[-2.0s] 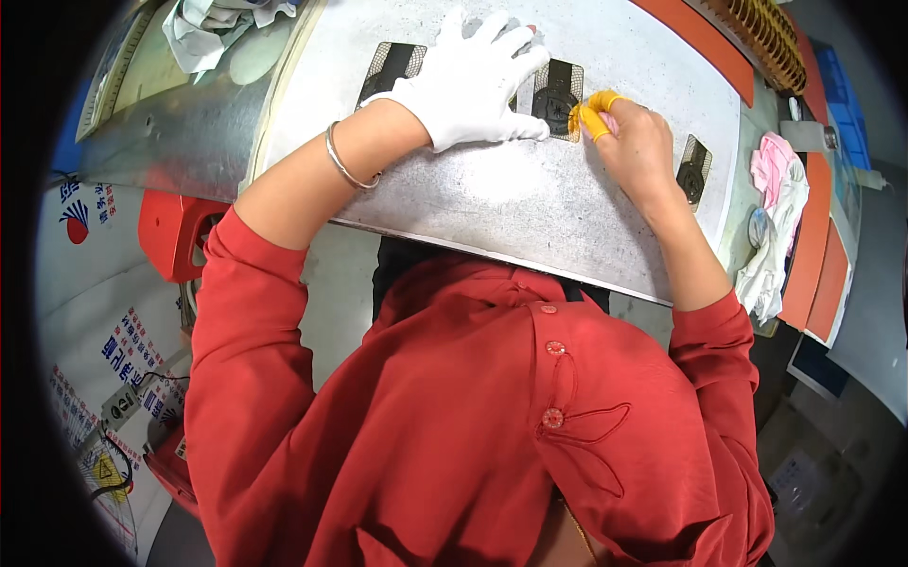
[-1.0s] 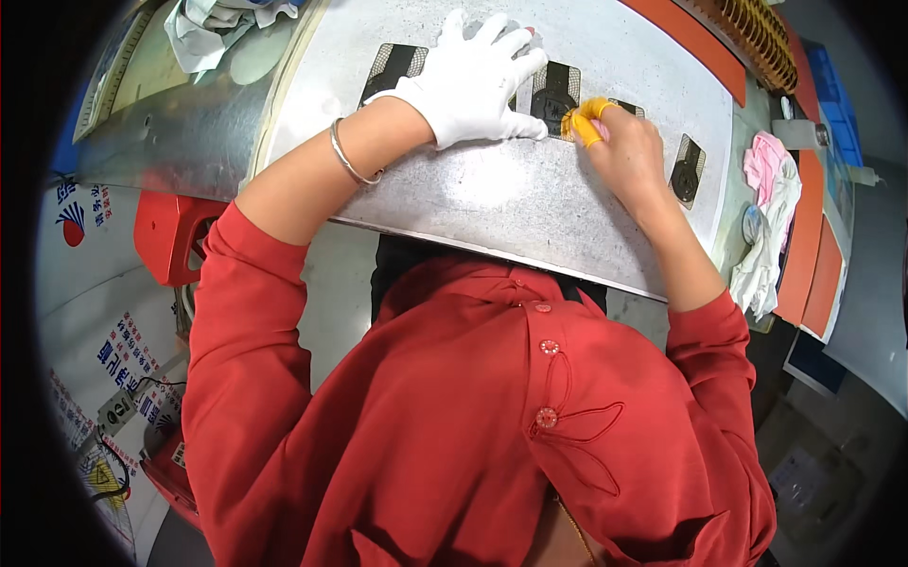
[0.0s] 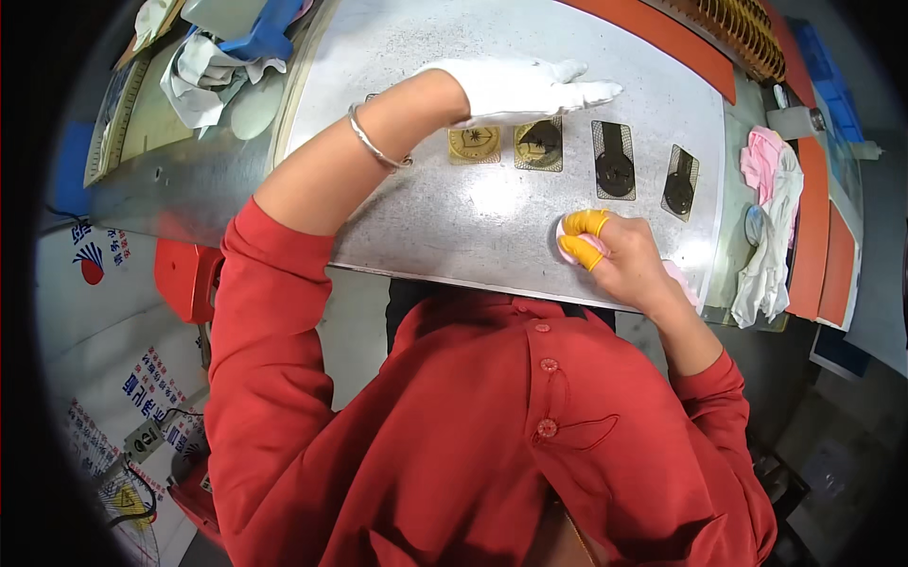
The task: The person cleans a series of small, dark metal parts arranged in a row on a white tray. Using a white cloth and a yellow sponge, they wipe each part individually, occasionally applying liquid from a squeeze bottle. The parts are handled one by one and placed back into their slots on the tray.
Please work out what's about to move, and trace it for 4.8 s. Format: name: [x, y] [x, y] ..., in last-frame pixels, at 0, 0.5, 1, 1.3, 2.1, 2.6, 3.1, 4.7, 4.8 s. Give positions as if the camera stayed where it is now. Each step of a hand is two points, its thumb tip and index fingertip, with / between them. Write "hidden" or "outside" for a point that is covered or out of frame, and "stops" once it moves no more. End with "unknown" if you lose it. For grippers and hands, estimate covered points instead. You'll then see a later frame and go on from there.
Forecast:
small pink cloth: [589, 248] [590, 260] [660, 294] [662, 296] [673, 306] [760, 346] hidden [818, 280] [818, 280]
white cloth with round pad: [763, 272] [763, 272] [763, 272] [763, 272] [763, 272] [763, 272] [763, 272] [612, 273] [611, 284]
left hand: [600, 111]/[587, 74] [639, 125]/[633, 94] [684, 159]/[647, 111] [731, 191]/[691, 147] [751, 208]/[707, 169] [755, 214]/[707, 185] [590, 198]/[624, 118] [622, 279]/[631, 260] [612, 282]/[613, 272]
right hand: [570, 242]/[571, 233] [564, 258]/[568, 250] [558, 260]/[560, 252] [560, 259]/[561, 247] [584, 276]/[586, 264] [800, 303]/[797, 296] [812, 240]/[814, 235] [636, 284]/[648, 223] [617, 301]/[623, 219]

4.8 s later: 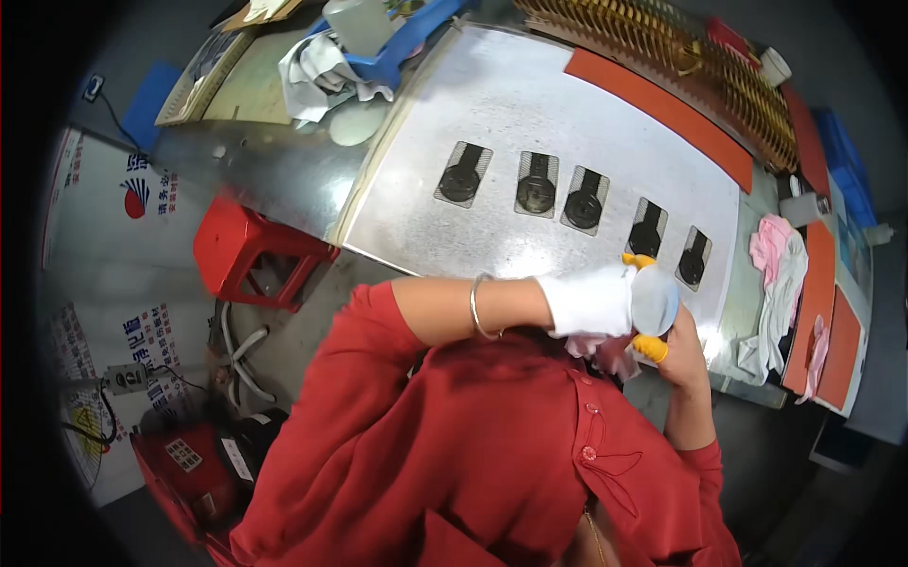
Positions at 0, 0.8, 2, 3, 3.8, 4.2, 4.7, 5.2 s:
white cloth with round pad: [624, 329] [571, 257] outside outside [753, 348] [746, 352] [769, 359] [709, 304]
left hand: [626, 325]/[627, 318] [538, 266]/[532, 144] [391, 25]/[348, 10] [376, 29]/[337, 16] [778, 254]/[795, 253] [770, 268]/[785, 272] [760, 240]/[780, 202] [659, 273]/[677, 211]
right hand: [628, 338]/[640, 278] [511, 213]/[519, 226] outside outside [785, 295]/[787, 298] [760, 310]/[763, 302] [782, 321]/[788, 321] [695, 233]/[703, 231]

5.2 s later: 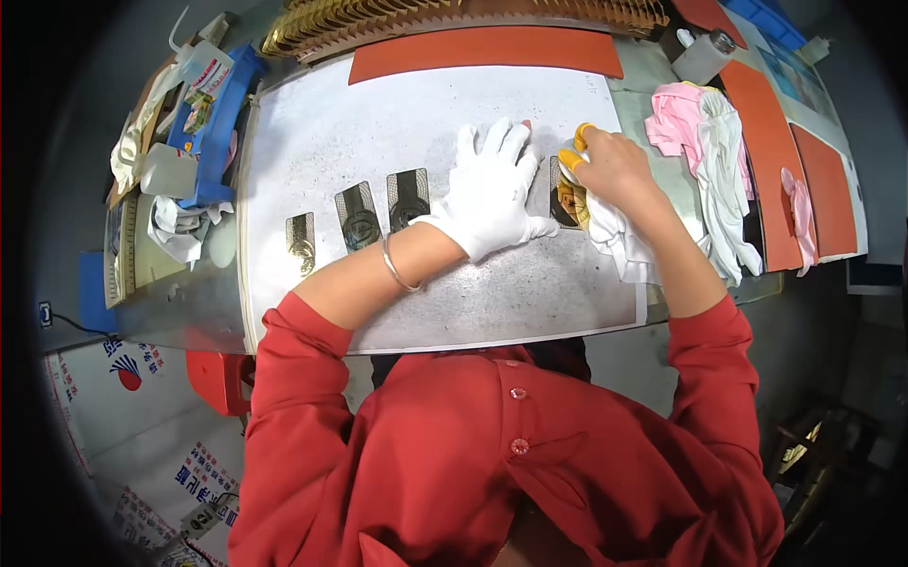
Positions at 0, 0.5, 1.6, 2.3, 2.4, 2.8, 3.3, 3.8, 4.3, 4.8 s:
white cloth with round pad: [619, 234] [602, 252] [597, 325] [532, 256] [531, 263] [532, 294] [526, 323] [475, 255] [464, 267] [467, 313]
left hand: [545, 226]/[533, 149] [551, 223]/[550, 146] [506, 231]/[509, 133] [474, 231]/[460, 153] [475, 231]/[465, 152] [471, 232]/[472, 154] [460, 251]/[460, 153] [401, 240]/[379, 170] [413, 235]/[391, 161] [407, 256]/[398, 158]
right hand: [571, 158]/[585, 148] [563, 178]/[582, 176] [561, 262]/[584, 259] [488, 173]/[509, 164] [490, 181]/[508, 174] [488, 210]/[508, 207] [488, 261]/[515, 253] [414, 173]/[440, 160] [417, 190]/[438, 180] [420, 237]/[446, 232]

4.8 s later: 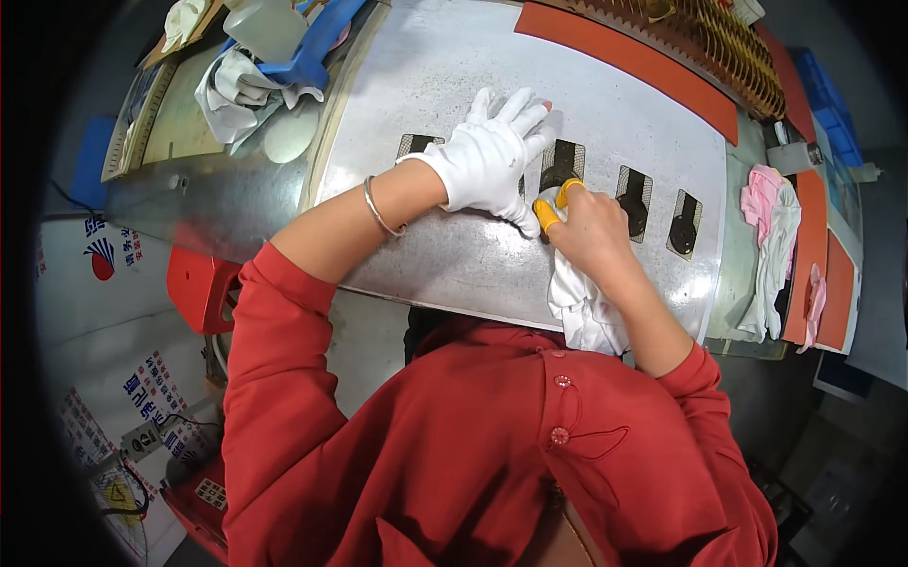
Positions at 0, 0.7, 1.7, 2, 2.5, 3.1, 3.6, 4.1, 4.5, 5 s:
gold metal plate with round emblem: [417, 149] [417, 149] [417, 149] [417, 149] [417, 149] [417, 149] [417, 149] [419, 176] [429, 171] [690, 5]
white cloth with round pad: [583, 301] [554, 227] [545, 303] [544, 290] [490, 216] [466, 288] [463, 308] [570, 331] [658, 337] [677, 343]
left hand: [525, 224]/[552, 126] [483, 201]/[462, 123] [465, 222]/[487, 117] [411, 208]/[420, 118] [405, 208]/[388, 125] [390, 235]/[405, 125] [377, 227]/[402, 127] [408, 209]/[421, 124] [422, 210]/[425, 122] [693, 28]/outside
right hand: [546, 210]/[569, 215] [501, 132]/[519, 124] [495, 225]/[520, 224] [497, 215]/[520, 201] [417, 138]/[438, 130] [404, 201]/[421, 200] [413, 246]/[429, 239] [546, 292]/[560, 281] [678, 291]/[680, 289] [708, 303]/[706, 301]

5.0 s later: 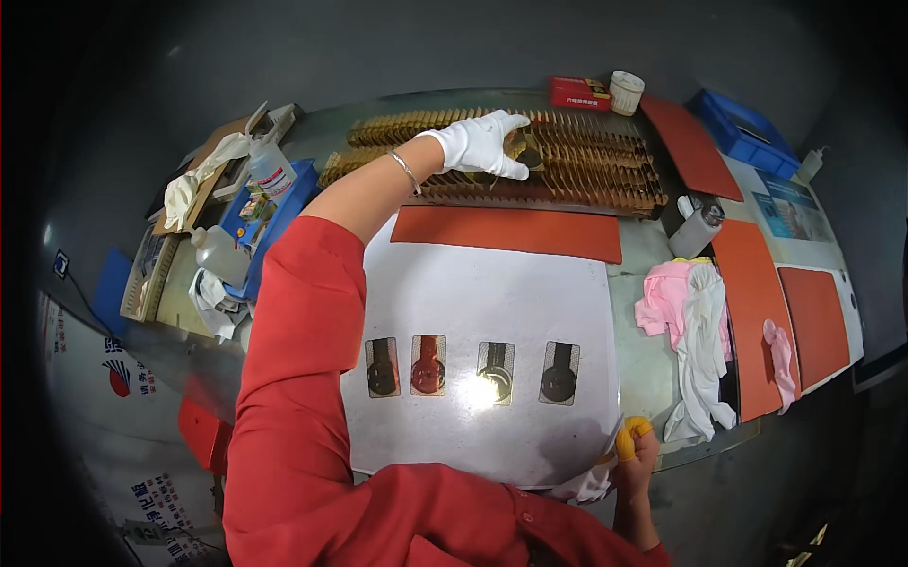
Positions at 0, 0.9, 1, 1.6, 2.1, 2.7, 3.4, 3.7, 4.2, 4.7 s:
gold metal plate with round emblem: [382, 367] [382, 367] [382, 367] [389, 367] [451, 226] hidden hidden hidden hidden hidden
gold metal plate with round emblem: [428, 364] [428, 364] [428, 364] [428, 364] [428, 364] [428, 364] [437, 366] [446, 393] [452, 398] [456, 363]
left hand: [524, 176]/[525, 122] [535, 190]/[549, 125] [537, 213]/[549, 137] [389, 388]/[386, 326] [449, 243]/[461, 169] [531, 194]/[538, 136] [437, 396]/[431, 331] [449, 343]/[449, 278] [450, 428]/[449, 357] [457, 395]/[462, 320]
right hand: [620, 431]/[621, 428] [618, 440]/[621, 425] [625, 440]/[625, 426] [635, 421]/[632, 414] [622, 427]/[624, 422] [625, 437]/[625, 427] [633, 421]/[631, 415] [623, 425]/[624, 417] stops

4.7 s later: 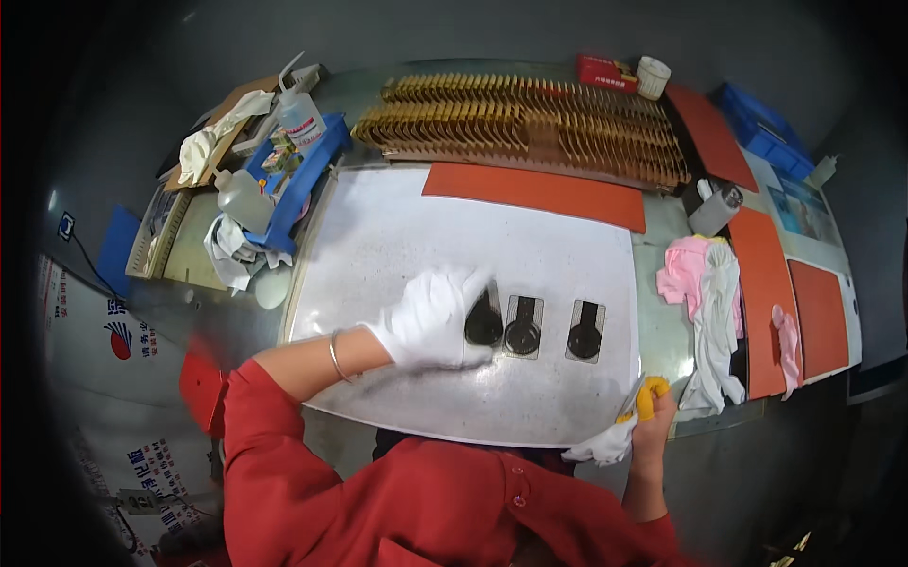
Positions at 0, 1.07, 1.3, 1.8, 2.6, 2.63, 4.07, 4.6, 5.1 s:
gold metal plate with round emblem: [522, 326] [522, 326] [524, 327] [522, 290] hidden hidden hidden hidden hidden
gold metal plate with round emblem: [585, 332] [585, 332] [585, 332] [585, 332] [585, 332] [585, 332] [517, 125] hidden hidden
left hand: [483, 349]/[491, 272] [528, 316]/[544, 232] [507, 348]/[530, 285] [520, 323]/[529, 249] [560, 268]/[575, 198] [561, 297]/[579, 226] [519, 155]/[522, 94] [539, 163]/[548, 103] [474, 151]/[484, 91]

